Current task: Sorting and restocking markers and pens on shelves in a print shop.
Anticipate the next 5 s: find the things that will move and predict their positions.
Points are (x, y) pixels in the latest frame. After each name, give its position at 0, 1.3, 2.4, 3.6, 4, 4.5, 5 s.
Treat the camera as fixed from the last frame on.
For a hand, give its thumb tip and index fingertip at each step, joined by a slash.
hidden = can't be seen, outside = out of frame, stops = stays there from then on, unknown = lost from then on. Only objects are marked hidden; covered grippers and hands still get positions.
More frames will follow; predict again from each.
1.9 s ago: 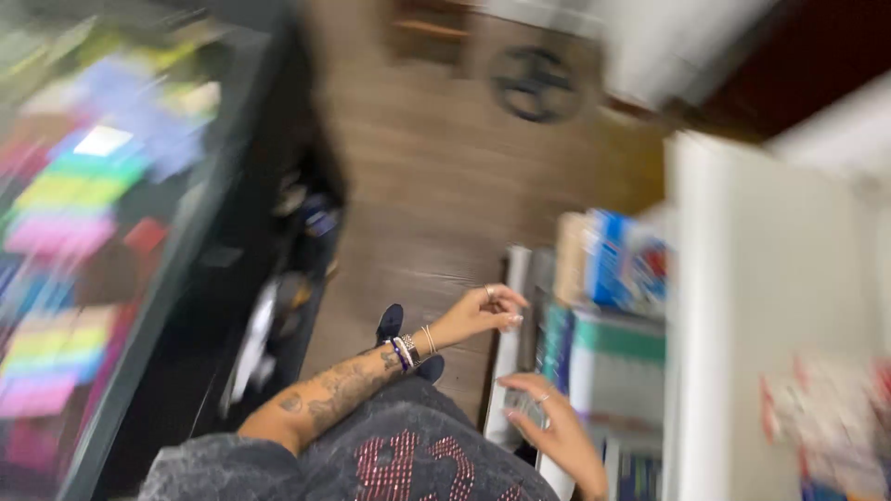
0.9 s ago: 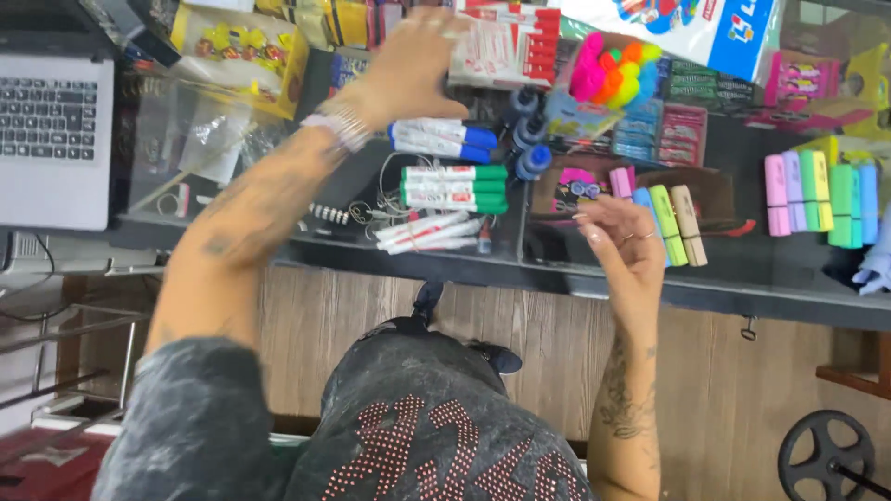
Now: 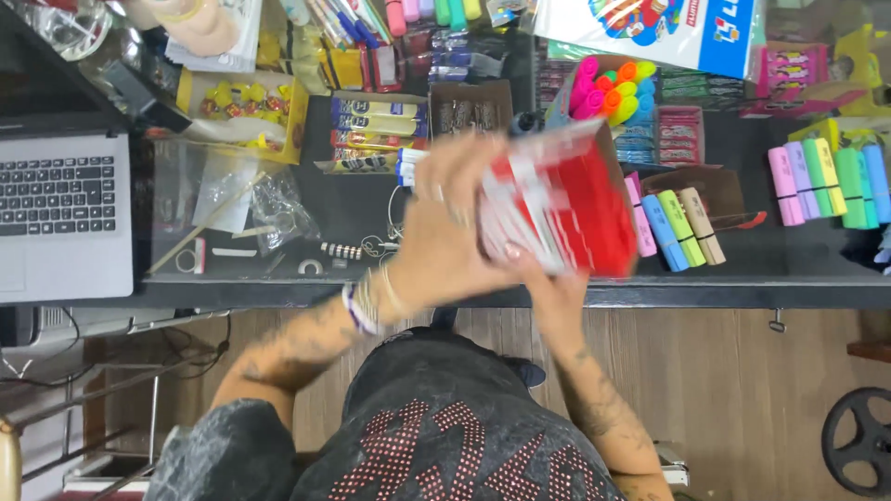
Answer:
box of red markers: (557, 202) (740, 453) outside outside outside outside hidden
box of neon highlighters: (601, 95) (668, 10) outside outside outside outside hidden
left hand: (541, 253)/(497, 140) (591, 57)/outside outside outside outside outside (660, 421)/(665, 417)
right hand: (523, 262)/(549, 230) (714, 464)/(770, 467) outside outside outside outside outside/(754, 477)

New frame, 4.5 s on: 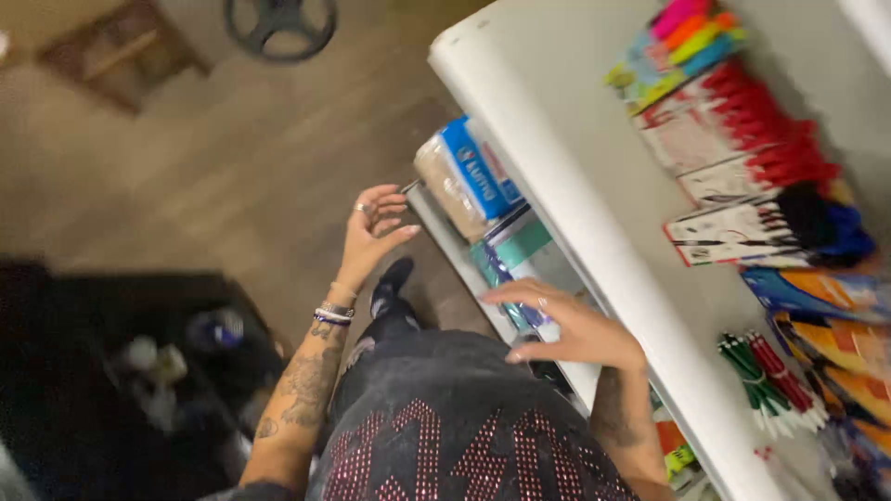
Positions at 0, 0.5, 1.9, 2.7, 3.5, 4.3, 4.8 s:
left hand: (418, 232)/(394, 189) (348, 478)/(348, 444) outside outside outside outside outside
right hand: (508, 362)/(483, 300) outside outside outside outside outside outside

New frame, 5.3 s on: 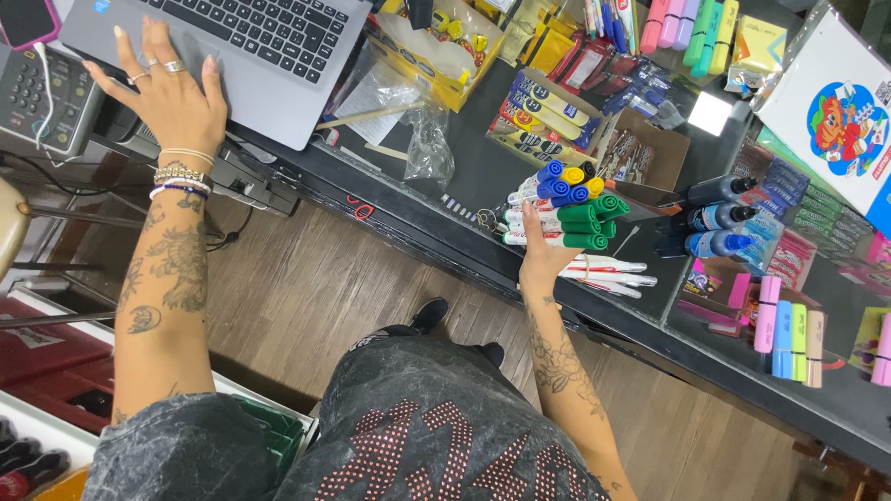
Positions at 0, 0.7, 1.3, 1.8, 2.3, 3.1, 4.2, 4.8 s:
bundle of blue, yellow and black markers: (557, 182) (558, 181) (559, 181) (558, 179) (560, 181) (678, 421) outside outside
bundle of green markers: (568, 221) (570, 220) (571, 219) (570, 219) (570, 221) (683, 469) outside outside
left hand: (209, 55)/(162, 23) (209, 67)/(167, 35) (210, 62)/(169, 35) (214, 63)/(172, 34) (220, 66)/(170, 25) (657, 468)/(686, 412) outside outside
right hand: (522, 209)/(579, 199) (523, 208)/(578, 198) (526, 207)/(585, 197) (524, 206)/(586, 195) (524, 208)/(585, 199) (659, 441)/(674, 438) outside outside

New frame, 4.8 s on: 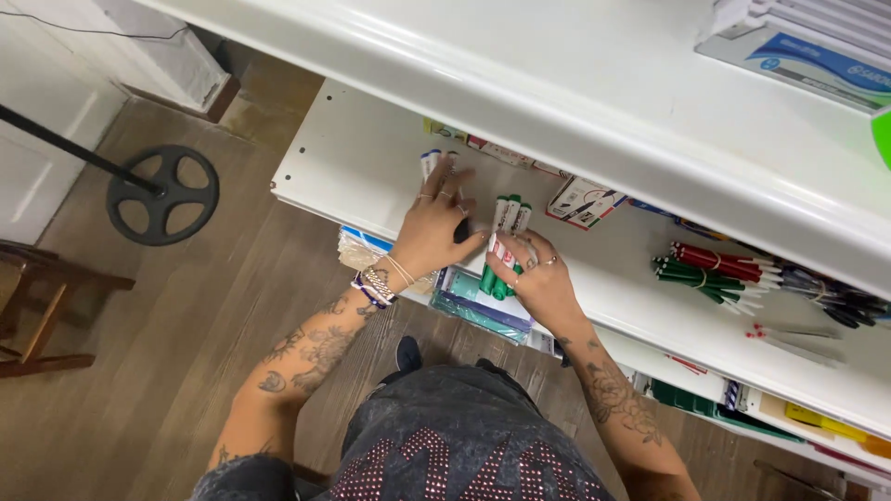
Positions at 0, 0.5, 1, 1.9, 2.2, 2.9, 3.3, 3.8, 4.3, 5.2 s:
bundle of blue, yellow and black markers: (440, 181) (468, 218) (466, 195) stops
bundle of green markers: (504, 245) (501, 242) (495, 213) (495, 199) stops
bundle of white and red pens: outside outside outside outside outside outside outside outside outside (685, 320)
left hand: (487, 232)/(470, 216) (485, 306)/(494, 208) (488, 271)/(474, 170) (424, 466)/(430, 442) outside outside outside outside outside outside/(547, 473)
right hand: (512, 275)/(491, 256) (495, 291)/(513, 244) (482, 253)/(496, 208) (470, 350)/(477, 295) (415, 483)/(373, 457) outside outside outside outside (696, 316)/(701, 304)

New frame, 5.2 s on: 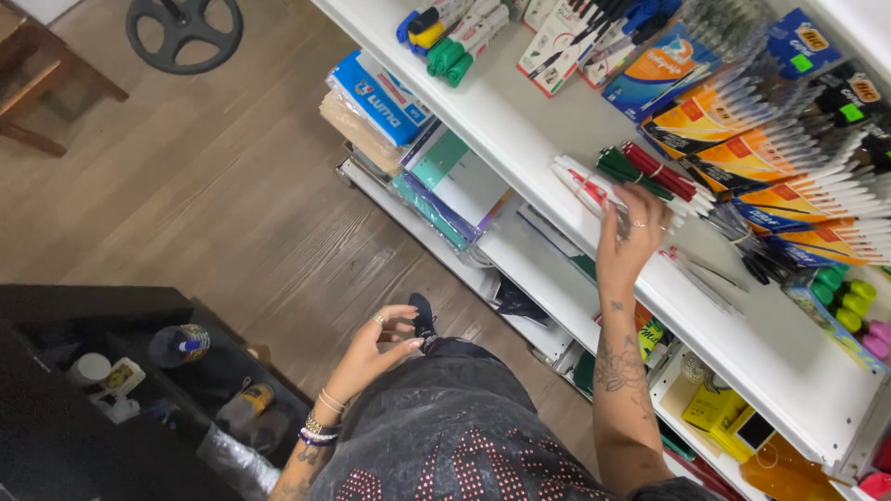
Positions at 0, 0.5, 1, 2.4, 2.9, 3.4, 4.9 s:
bundle of white and red pens: (590, 188) (561, 200) hidden hidden hidden hidden hidden
green and pink correction tape pack: outside outside outside outside outside outside (24, 395)
left hand: (421, 342)/(416, 309) (387, 373)/(379, 347) (350, 444)/(340, 427) outside/(309, 477) outside outside outside
right hand: (605, 200)/(613, 189) (538, 186)/(574, 166) unknown

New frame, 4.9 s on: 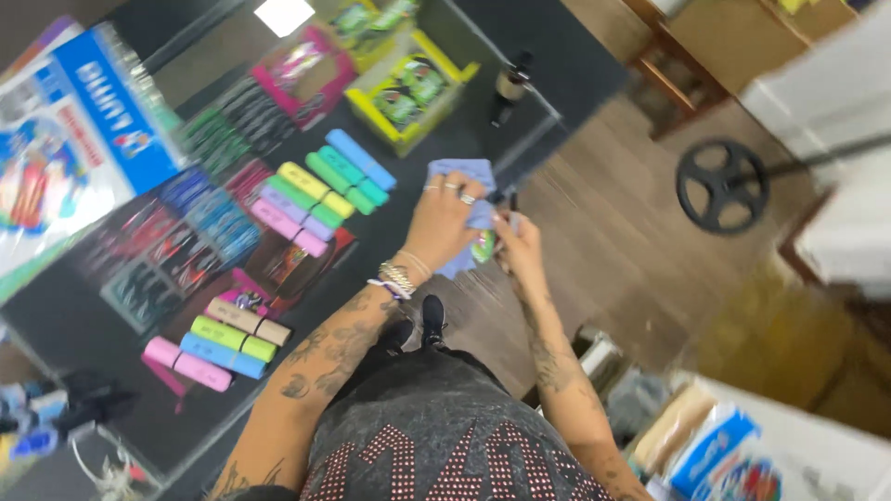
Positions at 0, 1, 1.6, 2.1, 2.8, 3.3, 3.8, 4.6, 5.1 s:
light blue cloth: (462, 209) outside outside outside outside outside (447, 453) outside outside
green and pink correction tape pack: (483, 246) outside outside outside outside outside hidden hidden hidden
thick marker with black cap: (512, 212) outside outside outside outside hidden hidden hidden hidden
left hand: (476, 229)/(481, 193) outside outside outside outside outside (435, 476)/(437, 444) outside (54, 420)/outside
right hand: (497, 220)/(495, 222) outside outside outside outside outside outside/(554, 484) (68, 473)/(29, 401) (69, 426)/(41, 396)

